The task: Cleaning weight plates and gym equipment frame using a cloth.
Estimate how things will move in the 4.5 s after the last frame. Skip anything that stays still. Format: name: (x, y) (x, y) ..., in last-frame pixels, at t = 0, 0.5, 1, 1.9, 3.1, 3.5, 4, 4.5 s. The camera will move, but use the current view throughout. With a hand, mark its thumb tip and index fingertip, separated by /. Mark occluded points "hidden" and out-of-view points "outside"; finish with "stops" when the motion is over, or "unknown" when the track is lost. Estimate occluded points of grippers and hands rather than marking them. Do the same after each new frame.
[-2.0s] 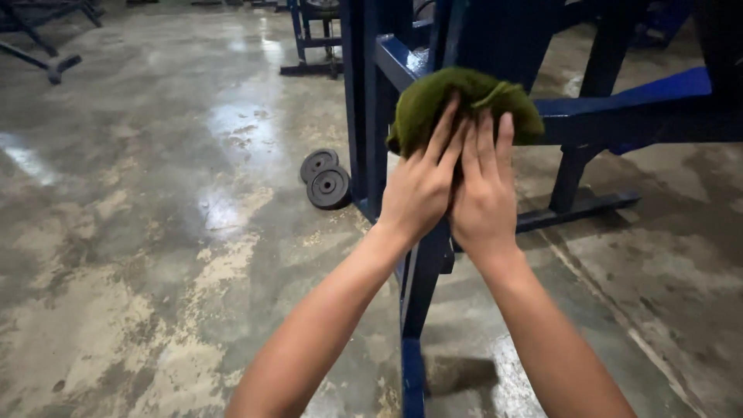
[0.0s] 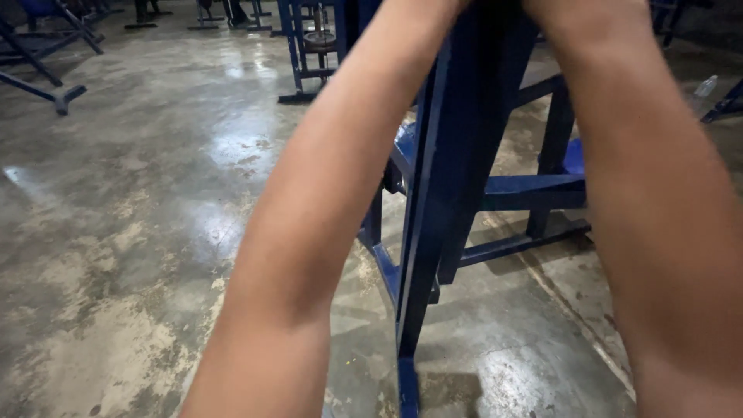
olive green cloth: hidden hidden (459, 118) (431, 263) (413, 347) (409, 362) (404, 376) outside

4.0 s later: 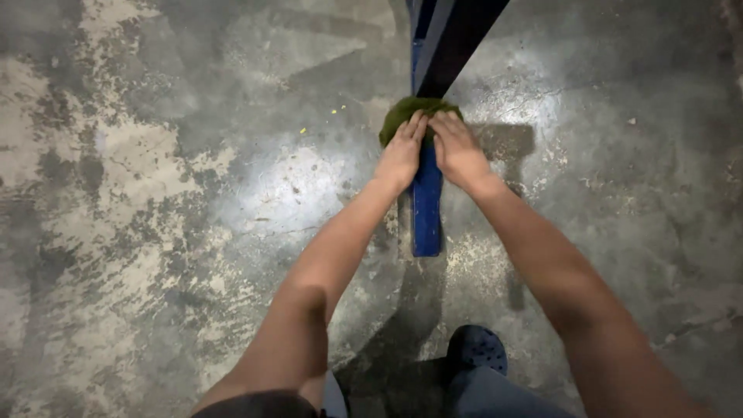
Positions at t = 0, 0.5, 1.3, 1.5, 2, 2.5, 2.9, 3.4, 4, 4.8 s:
olive green cloth: (419, 120) (422, 184) (414, 222) (413, 225) (343, 75) outside outside outside outside outside
left hand: (415, 145)/(424, 115) (416, 217)/(427, 187) (418, 255)/(425, 233) (424, 242)/(424, 235) (340, 94)/(334, 36) outside outside outside outside outside
right hand: (438, 136)/(434, 118) (438, 218)/(437, 189) (437, 249)/(429, 238) (439, 241)/(431, 230) (353, 78)/(342, 65) outside outside outside outside outside

